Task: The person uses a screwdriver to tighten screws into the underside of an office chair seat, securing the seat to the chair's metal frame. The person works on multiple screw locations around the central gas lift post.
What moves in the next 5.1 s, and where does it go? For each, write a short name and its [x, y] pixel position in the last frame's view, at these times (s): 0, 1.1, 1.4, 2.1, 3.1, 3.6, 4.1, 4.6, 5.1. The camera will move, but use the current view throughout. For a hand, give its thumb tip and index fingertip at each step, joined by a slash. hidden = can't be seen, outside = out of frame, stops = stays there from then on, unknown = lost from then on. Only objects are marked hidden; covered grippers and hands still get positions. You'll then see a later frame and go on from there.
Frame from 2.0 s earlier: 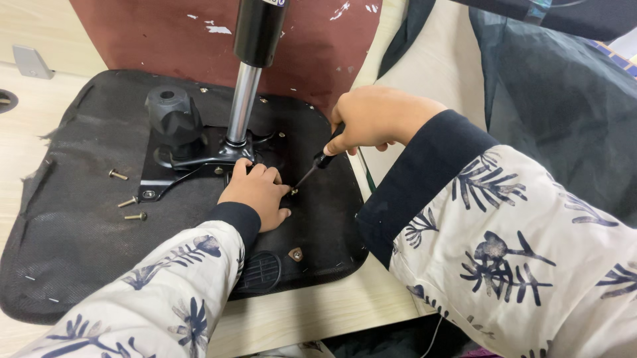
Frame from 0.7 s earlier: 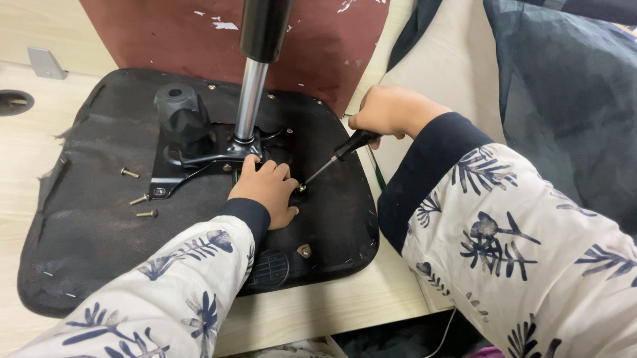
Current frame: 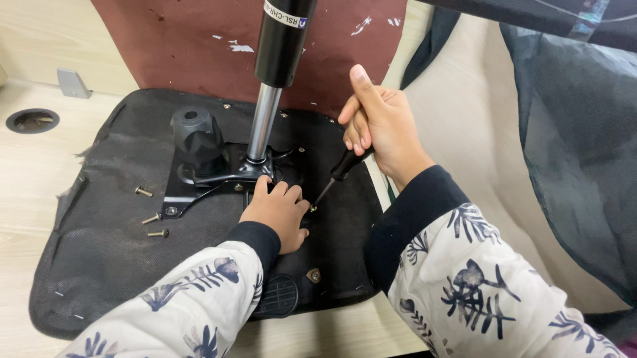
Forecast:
black-handled screwdriver: [342, 168] [347, 169] [343, 172] [350, 176] [354, 180] [356, 188] [359, 175] [360, 170] [364, 166]
brass screw: [313, 208] [313, 203] [313, 202] [313, 199] [330, 203] [332, 209] [340, 202] stops
right hand: [360, 67]/[346, 118] [382, 93]/[361, 113] [350, 116]/[355, 119] [369, 145]/[349, 139] [363, 177]/[364, 163] [361, 184]/[382, 188] [369, 96]/[383, 153] [379, 101]/[386, 142] [386, 124]/[383, 127]

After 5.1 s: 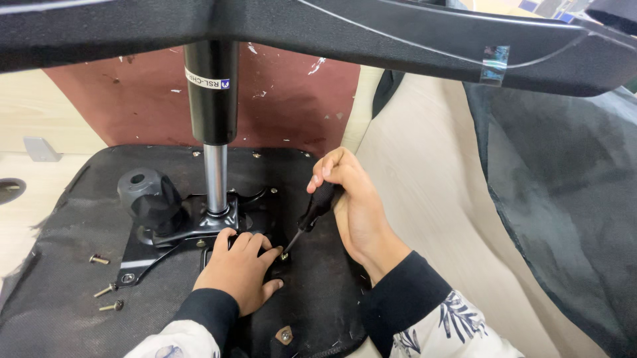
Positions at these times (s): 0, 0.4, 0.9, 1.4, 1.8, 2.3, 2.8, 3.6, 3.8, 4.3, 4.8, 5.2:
black-handled screwdriver: [312, 216] [308, 216] [299, 213] [305, 208] [296, 208] [291, 213] [302, 210] [301, 213] [306, 209] [294, 212] [308, 209] [306, 213]
right hand: [330, 169]/[328, 173] [331, 187]/[317, 174] [310, 190]/[302, 179] [309, 166]/[294, 169] [293, 135]/[269, 147] [299, 136]/[293, 161] [321, 162]/[302, 161] [302, 165]/[300, 167] [317, 161]/[300, 168] [301, 142]/[292, 177] [334, 142]/[313, 166] [330, 156]/[309, 166]

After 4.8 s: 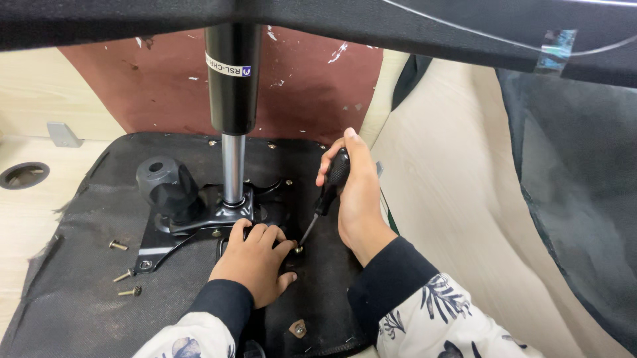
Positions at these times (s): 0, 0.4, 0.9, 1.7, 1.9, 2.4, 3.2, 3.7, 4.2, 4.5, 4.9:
black-handled screwdriver: [324, 201] [322, 204] [333, 210] [319, 207] [321, 205] [315, 202] [318, 214] [316, 204] [320, 197] [318, 202] [315, 203]
right hand: [353, 132]/[331, 156] [350, 147]/[327, 156] [342, 163]/[350, 174] [324, 133]/[327, 173] [336, 132]/[333, 170] [334, 154]/[314, 154] [313, 172]/[326, 170] [316, 140]/[325, 167] [343, 143]/[329, 148] [314, 172]/[324, 173] [309, 151]/[318, 176]

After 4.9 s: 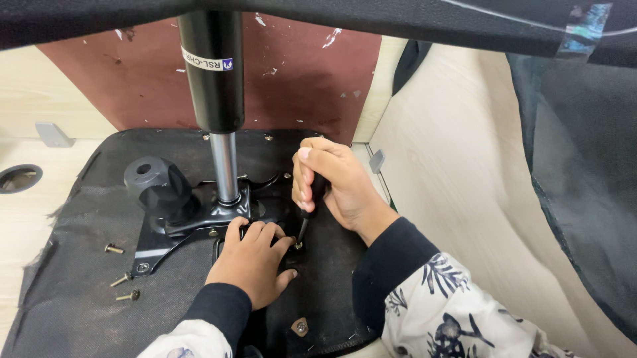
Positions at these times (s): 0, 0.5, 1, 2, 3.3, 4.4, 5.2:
black-handled screwdriver: [311, 205] [318, 208] [309, 211] [313, 219] [311, 201] [322, 197] [324, 209]
brass screw: [299, 245] [298, 249] [297, 256] [295, 258] [298, 257] [297, 249] [293, 254]
right hand: [301, 148]/[313, 175] [324, 137]/[323, 169] [324, 161]/[296, 166] [310, 162]/[309, 195] [298, 163]/[316, 149] [317, 161]/[344, 165] [355, 158]/[341, 171]

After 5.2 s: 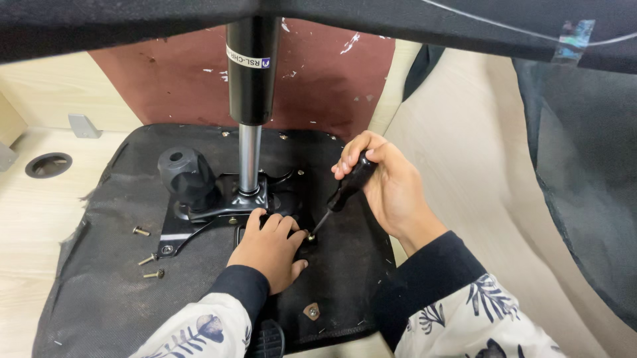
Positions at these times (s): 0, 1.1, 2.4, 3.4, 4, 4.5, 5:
black-handled screwdriver: [340, 197] [347, 203] [338, 196] [346, 186] [353, 191] [333, 201] [344, 204]
left hand: [305, 263]/[302, 232] [304, 260]/[304, 228] [309, 259]/[302, 224] [314, 256]/[307, 218] stops
right hand: [371, 152]/[358, 163] [362, 154]/[361, 155] [357, 204]/[341, 179] [367, 192]/[360, 165] [352, 177]/[380, 173] [357, 125]/[361, 178] [390, 128]/[381, 171]

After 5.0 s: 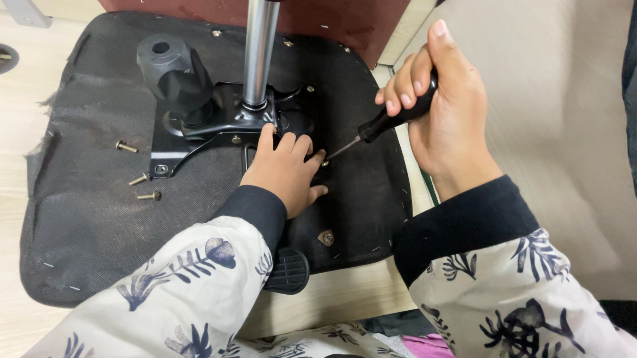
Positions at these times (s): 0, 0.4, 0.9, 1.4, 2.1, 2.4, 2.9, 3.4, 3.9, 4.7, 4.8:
black-handled screwdriver: [375, 127] [374, 124] [362, 121] [364, 128] [359, 133] [373, 121] [373, 130] [370, 133] [370, 125] [365, 128] [364, 130]
right hand: [449, 25]/[427, 86] [436, 66]/[420, 72] [410, 55]/[386, 52] [389, 69]/[404, 71] [391, 68]/[391, 102] [443, 67]/[411, 75] [411, 83]/[403, 94] [424, 68]/[408, 110] [428, 79]/[390, 81] [368, 93]/[379, 133] [372, 82]/[386, 129]

